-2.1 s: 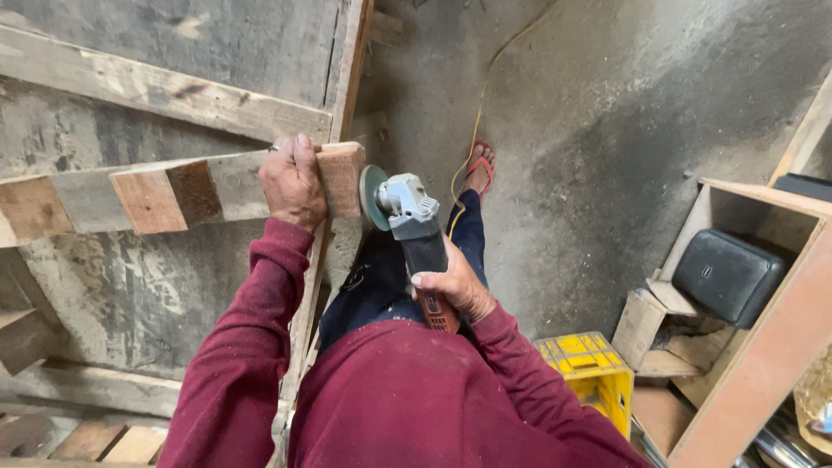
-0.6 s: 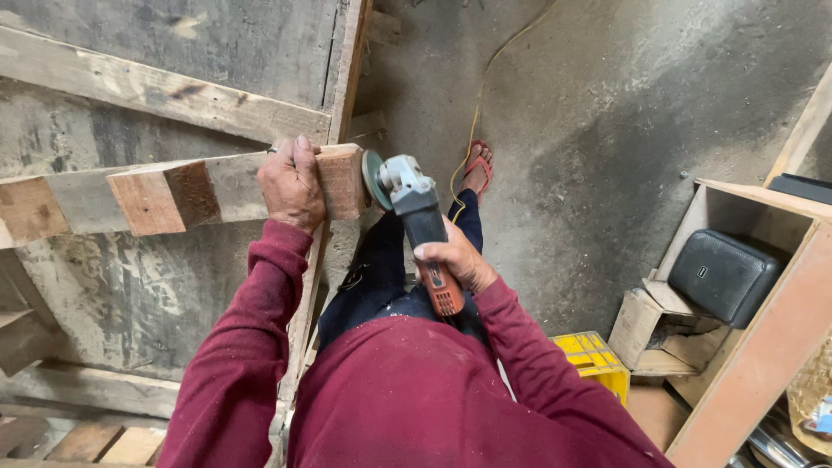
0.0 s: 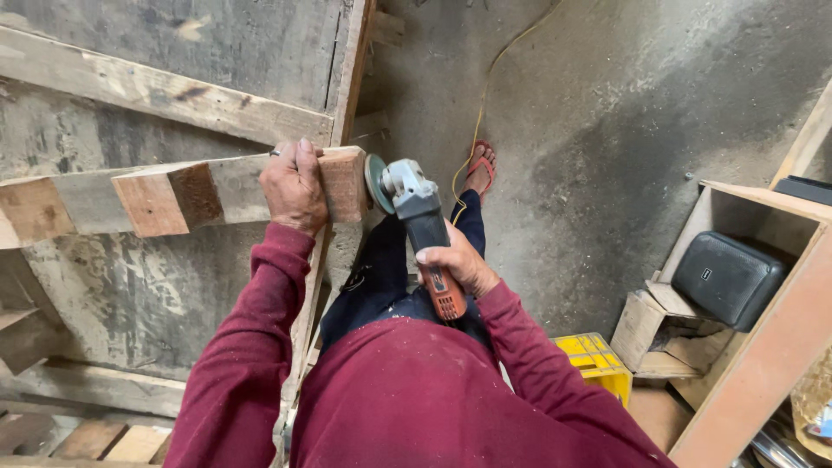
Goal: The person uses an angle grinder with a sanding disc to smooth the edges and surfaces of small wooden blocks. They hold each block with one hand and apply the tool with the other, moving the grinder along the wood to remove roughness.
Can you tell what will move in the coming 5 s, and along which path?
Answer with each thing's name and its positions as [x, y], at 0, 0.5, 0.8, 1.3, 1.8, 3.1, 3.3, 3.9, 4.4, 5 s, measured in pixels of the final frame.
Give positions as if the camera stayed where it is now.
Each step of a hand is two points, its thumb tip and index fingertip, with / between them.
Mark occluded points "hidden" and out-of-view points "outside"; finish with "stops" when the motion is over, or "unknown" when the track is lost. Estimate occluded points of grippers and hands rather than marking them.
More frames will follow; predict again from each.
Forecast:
angle grinder with green sanding disc: [425, 233] [425, 236] [423, 236] [420, 229] [420, 238] [416, 263] [416, 259] [421, 247] [420, 227] [424, 230]
right hand: [422, 251]/[416, 226] [421, 258]/[416, 228] [419, 264]/[415, 225] [414, 254]/[417, 221] [414, 267]/[411, 224] [408, 294]/[407, 255] [408, 284]/[408, 249] [412, 268]/[414, 231] [414, 250]/[414, 220] [420, 253]/[415, 222]

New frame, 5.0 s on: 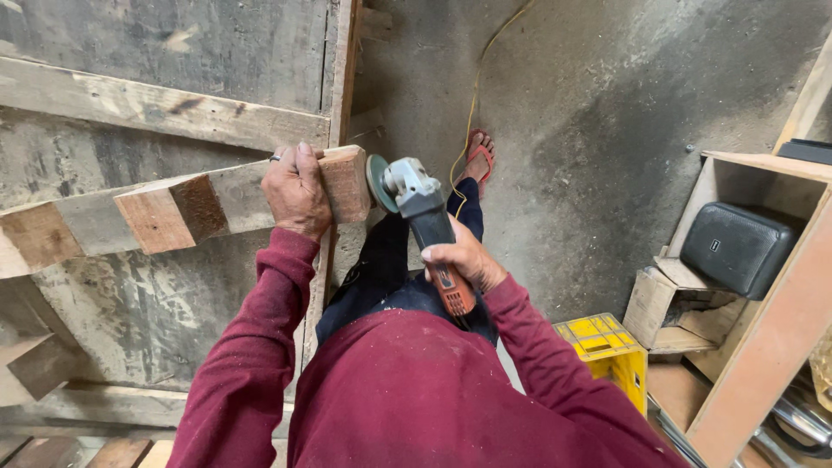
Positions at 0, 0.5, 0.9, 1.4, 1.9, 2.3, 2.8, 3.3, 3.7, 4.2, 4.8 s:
angle grinder with green sanding disc: [430, 229] [432, 237] [431, 238] [430, 258] [428, 230] [427, 240] [427, 254] [426, 252] [426, 246] [459, 216] [439, 211]
plank with three reddish wooden blocks: [170, 214] [171, 215] [171, 216] [170, 217] [171, 217] [169, 214] [172, 218] [170, 216] [169, 216] [165, 219] [136, 190]
left hand: [302, 146]/[316, 158] [302, 147]/[316, 159] [302, 145]/[317, 158] [302, 144]/[316, 157] [301, 143]/[315, 158] [301, 147]/[318, 159] [301, 145]/[317, 157] [297, 146]/[318, 159] [297, 147]/[316, 157] [305, 228]/[271, 173] [305, 159]/[302, 112]
right hand: [429, 252]/[421, 221] [429, 256]/[421, 229] [430, 260]/[424, 235] [428, 281]/[423, 258] [424, 255]/[420, 219] [422, 266]/[421, 232] [423, 282]/[420, 241] [421, 285]/[416, 247] [422, 272]/[416, 236] [449, 244]/[453, 217] [425, 240]/[431, 202]

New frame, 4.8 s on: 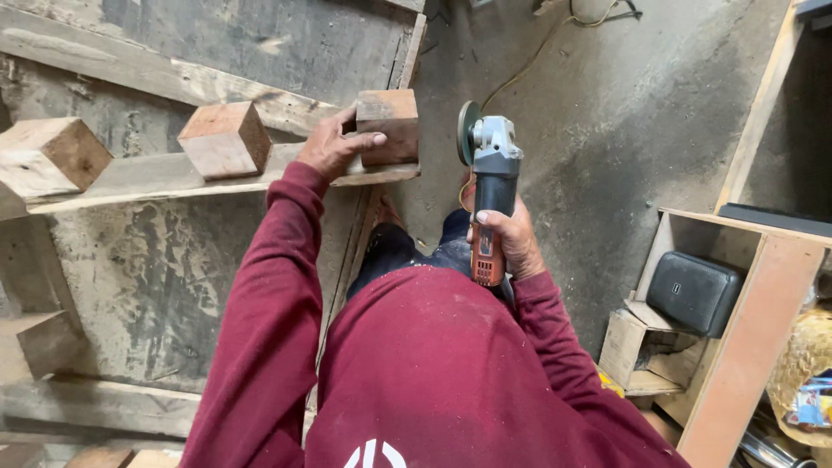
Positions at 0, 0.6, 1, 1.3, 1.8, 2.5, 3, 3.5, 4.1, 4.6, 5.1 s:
angle grinder with green sanding disc: [493, 192] [507, 173] [468, 112] [438, 76] outside outside outside outside [155, 27] [147, 134] [127, 108]
plank with three reddish wooden blocks: [226, 152] [233, 188] [241, 193] [240, 191] [208, 120] outside outside stops
plank with three dusty gray-brown blocks: [26, 292] [26, 292] [26, 292] [26, 292] [26, 292] [26, 292] [26, 292] [26, 292] [26, 292] [26, 292] outside
left hand: [383, 140]/[376, 108] [385, 195]/[368, 132] [364, 205]/[319, 161] [288, 187]/[196, 203] [256, 129]/[156, 102] outside outside outside [311, 120]/[202, 97] [23, 220]/outside [34, 185]/outside
right hand: [484, 213]/[481, 190] [495, 201]/[500, 173] [471, 145]/[466, 116] [449, 111]/[437, 84] [367, 35]/outside outside outside outside [173, 53]/[177, 55] [153, 161]/[173, 154] [129, 140]/[153, 123]

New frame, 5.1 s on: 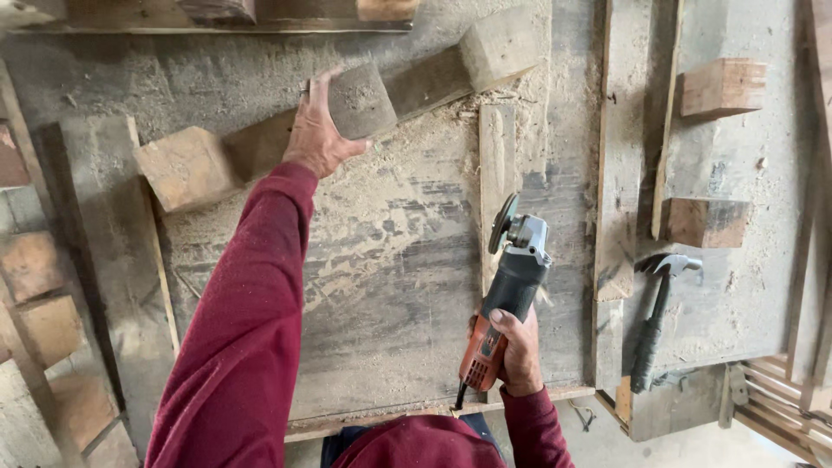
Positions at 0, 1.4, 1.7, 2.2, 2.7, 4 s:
angle grinder with green sanding disc: [512, 294] [513, 329] [521, 337] [534, 344] [544, 355] [545, 341]
plank with three dusty gray-brown blocks: [359, 107] [326, 216] [324, 212] [335, 296] [339, 338] [340, 338]
left hand: [375, 146]/[341, 66] [376, 272]/[342, 236] [371, 238]/[329, 160] [377, 323]/[357, 253] [381, 365]/[360, 295] [545, 455]/[537, 406]
right hand: [496, 314]/[497, 296] [504, 355]/[500, 330] [512, 359]/[506, 336] [525, 371]/[512, 351] [537, 382]/[522, 363] [533, 379]/[539, 333]

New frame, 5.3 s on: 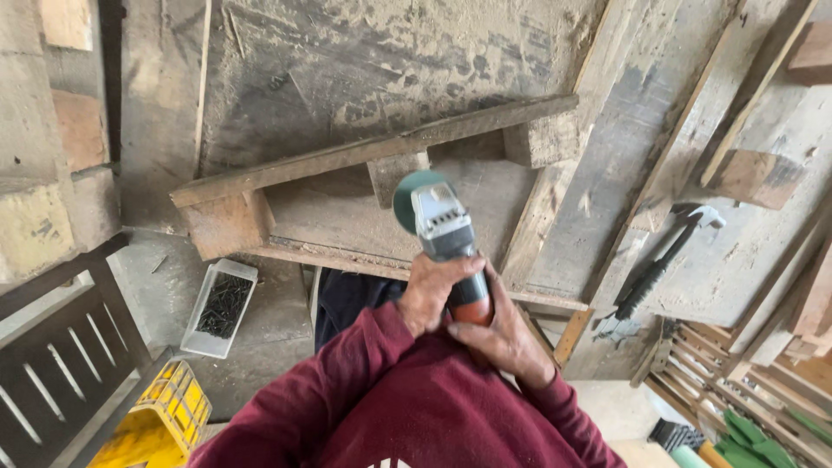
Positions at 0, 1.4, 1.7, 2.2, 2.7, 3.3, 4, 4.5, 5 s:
angle grinder with green sanding disc: [452, 247] [486, 200] [480, 191] [488, 193] [541, 179] [592, 172] [655, 195] [682, 192] [702, 191]
plank with three dusty gray-brown blocks: [394, 165] [394, 165] [394, 165] [394, 165] [394, 165] [394, 165] [394, 165] [383, 147] [383, 162]
left hand: [480, 252]/[474, 239] [508, 213]/[507, 203] [502, 209]/[502, 197] [512, 205]/[508, 194] [565, 193]/[558, 182] [629, 181]/[611, 166] [536, 154]/[503, 117] [547, 150]/[530, 61] [530, 178]/[534, 92]
right hand: [448, 324]/[471, 247] [483, 274]/[519, 201] [473, 269]/[514, 192] [490, 266]/[525, 187] [545, 251]/[575, 186] [574, 246]/[605, 189] [628, 213]/[645, 187] [655, 209]/[671, 186] [673, 207]/[685, 183]

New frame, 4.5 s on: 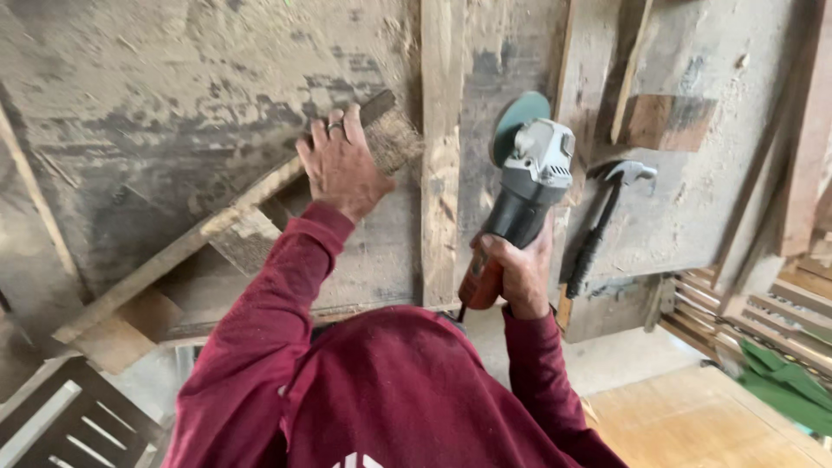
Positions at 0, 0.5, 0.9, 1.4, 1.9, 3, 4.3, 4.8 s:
angle grinder with green sanding disc: [520, 211] [530, 210] [520, 211] [371, 271] [276, 269] [506, 238] [457, 250] [433, 205]
plank with three dusty gray-brown blocks: [242, 230] [248, 243] [247, 245] [260, 254] [270, 239] stops
left hand: [404, 183]/[351, 104] [398, 214]/[365, 134] [398, 211]/[367, 130] [169, 331]/[70, 376] [186, 330]/[106, 349] [407, 207]/[370, 127] [485, 266]/[479, 247] [463, 226]/[461, 209]
right hand: [490, 239]/[516, 201] [495, 241]/[521, 200] [496, 251]/[519, 208] [365, 304]/[369, 262] [271, 310]/[282, 275] [485, 274]/[503, 228] [461, 313]/[480, 234] [443, 275]/[461, 189]

